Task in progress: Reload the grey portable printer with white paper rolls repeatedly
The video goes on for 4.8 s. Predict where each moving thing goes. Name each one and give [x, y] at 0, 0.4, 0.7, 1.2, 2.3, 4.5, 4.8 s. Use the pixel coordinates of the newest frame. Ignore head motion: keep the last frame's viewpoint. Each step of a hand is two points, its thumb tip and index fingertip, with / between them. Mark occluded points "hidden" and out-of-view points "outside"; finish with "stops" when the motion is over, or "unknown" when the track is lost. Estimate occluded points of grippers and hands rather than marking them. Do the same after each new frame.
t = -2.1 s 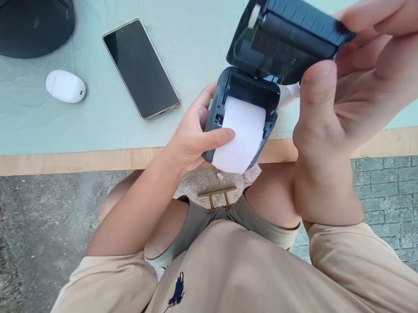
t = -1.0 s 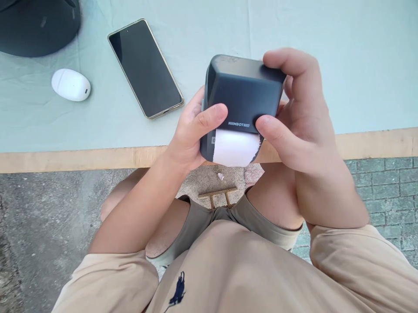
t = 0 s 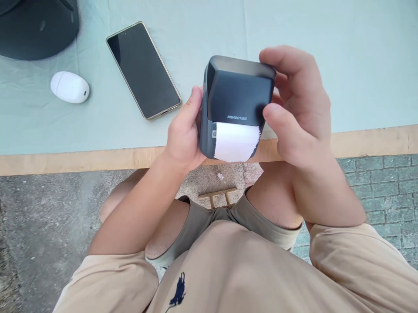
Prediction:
thick white paper roll with narrow core: [236, 141] [231, 141] [230, 140] [244, 112] [413, 30] hidden [339, 77]
thin white paper roll with wide black core: [288, 90] [288, 90] [288, 90] [288, 90] [288, 90] [298, 65] [272, 78]
left hand: [199, 81]/[240, 83] [197, 83]/[227, 86] [199, 83]/[223, 90] [217, 86]/[246, 87] [213, 82]/[235, 80] [213, 88]/[229, 76] [219, 90]/[230, 78]
right hand: [264, 112]/[262, 56] [258, 123]/[257, 57] [253, 131]/[259, 56] [335, 53]/[320, 61] unknown

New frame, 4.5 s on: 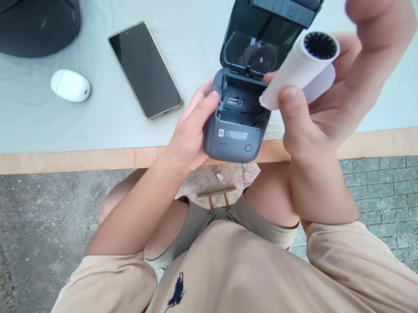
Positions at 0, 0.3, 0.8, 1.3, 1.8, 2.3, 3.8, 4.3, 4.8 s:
grey portable printer: [239, 108] [240, 108] [242, 108] [244, 108] [238, 102] [247, 111] [242, 117] stops
thin white paper roll with wide black core: [300, 68] [275, 80] [254, 96] [254, 99] [234, 112] [245, 124] [239, 146] stops
left hand: [216, 89]/[231, 77] [222, 91]/[233, 79] [224, 91]/[235, 81] [227, 95]/[236, 81] [230, 104]/[229, 82] [248, 125]/[239, 85] [212, 87]/[246, 96] [212, 89]/[256, 99] [211, 91]/[244, 101]

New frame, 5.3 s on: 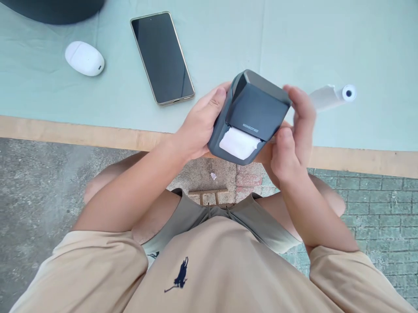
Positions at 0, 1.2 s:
left hand: [225, 87]/[251, 88] [224, 84]/[246, 95]
right hand: [287, 135]/[296, 95] [203, 221]/[200, 215]

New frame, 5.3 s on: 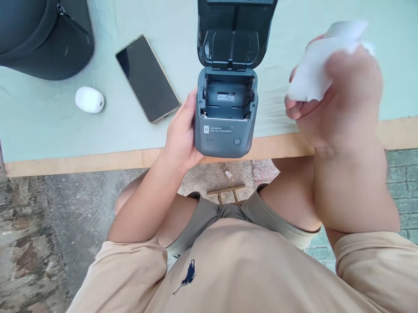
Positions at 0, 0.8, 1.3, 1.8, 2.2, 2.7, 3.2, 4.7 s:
grey portable printer: [227, 103] [228, 103] [228, 105] [222, 108] [218, 107] [219, 105] [230, 110] [225, 118]
thick white paper roll with narrow core: [368, 49] [368, 49] [310, 59] [219, 75] [221, 108] [210, 119] [225, 130] [214, 156]
thin white paper roll with wide black core: [325, 59] [281, 90] stops
left hand: [194, 91]/[218, 88] [195, 90]/[220, 86] [196, 92]/[220, 85] [208, 98]/[214, 83] [206, 97]/[210, 89] [216, 112]/[210, 89] [229, 130]/[220, 78] [212, 112]/[220, 93]
right hand: [319, 58]/[300, 54] [327, 73]/[369, 18] unknown

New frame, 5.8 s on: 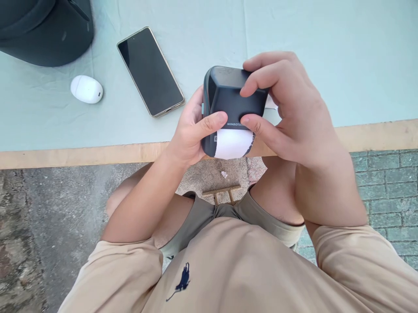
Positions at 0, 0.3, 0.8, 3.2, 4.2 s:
thick white paper roll with narrow core: [233, 143] [235, 139] [230, 141] [307, 76] [307, 76]
left hand: [229, 109]/[230, 87] [209, 87]/[234, 83] [204, 87]/[228, 91] [220, 99]/[229, 85] [228, 105]/[225, 78]
right hand: [246, 122]/[242, 98] [255, 110]/[246, 90] [237, 129]/[232, 93] [277, 101]/[290, 59] unknown

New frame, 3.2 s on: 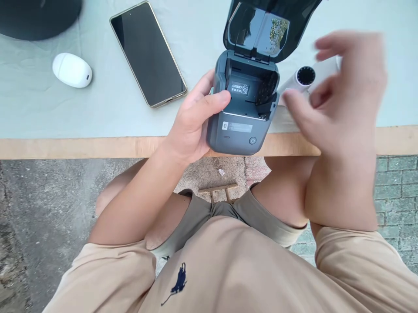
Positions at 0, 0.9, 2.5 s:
thin white paper roll with wide black core: [297, 83] hidden [243, 130]
left hand: [231, 88]/[241, 73] [240, 95]/[238, 64] [244, 117]/[244, 70]

